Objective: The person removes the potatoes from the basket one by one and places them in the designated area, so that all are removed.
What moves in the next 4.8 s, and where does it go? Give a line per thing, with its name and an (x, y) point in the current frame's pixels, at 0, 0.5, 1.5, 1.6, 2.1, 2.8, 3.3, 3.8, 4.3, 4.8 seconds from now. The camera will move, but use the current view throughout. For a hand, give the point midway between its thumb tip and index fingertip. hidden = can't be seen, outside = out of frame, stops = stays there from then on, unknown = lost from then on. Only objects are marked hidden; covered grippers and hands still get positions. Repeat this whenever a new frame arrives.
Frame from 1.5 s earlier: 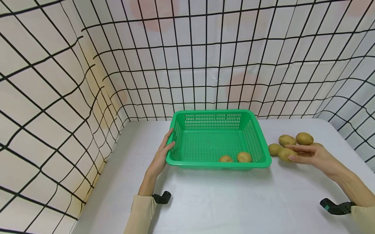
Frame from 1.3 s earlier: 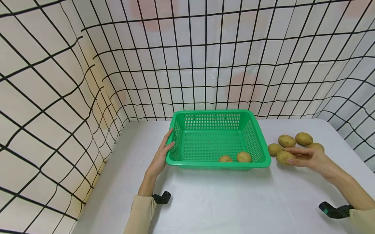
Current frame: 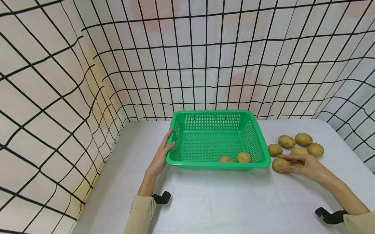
right hand: (283, 161) (284, 161) (285, 133) (282, 128) (254, 119) (226, 131) (219, 145) (219, 155) (223, 161) (225, 160)

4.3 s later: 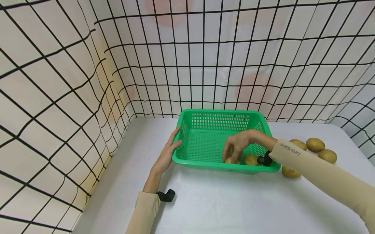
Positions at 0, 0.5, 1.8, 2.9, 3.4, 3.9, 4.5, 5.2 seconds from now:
yellow potato: (232, 161) (233, 161) (244, 136) (306, 136) (318, 156) (325, 170) (325, 177) (324, 178)
right hand: (230, 163) (232, 162) (246, 134) (311, 133) (325, 153) (330, 167) (327, 173) (325, 174)

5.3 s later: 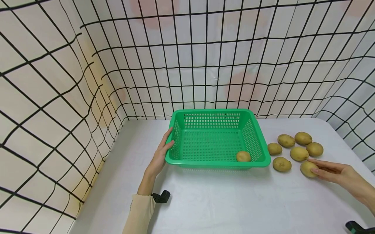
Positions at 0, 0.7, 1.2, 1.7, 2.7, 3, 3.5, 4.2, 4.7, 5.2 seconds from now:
yellow potato: (309, 170) (305, 167) (300, 169) stops
right hand: (312, 166) (312, 164) (313, 164) (308, 152) (269, 132) (257, 135) (242, 143) (240, 151) (240, 154) (237, 154)

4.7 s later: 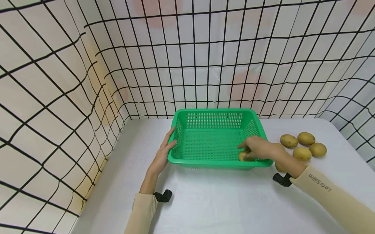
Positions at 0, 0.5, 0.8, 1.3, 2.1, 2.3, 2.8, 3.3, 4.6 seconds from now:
yellow potato: (245, 156) (243, 156) (243, 156) (241, 155) (238, 148) (237, 147) (263, 130) (317, 140) (319, 167)
right hand: (242, 153) (239, 154) (239, 155) (238, 155) (236, 144) (236, 143) (265, 124) (319, 132) (319, 159)

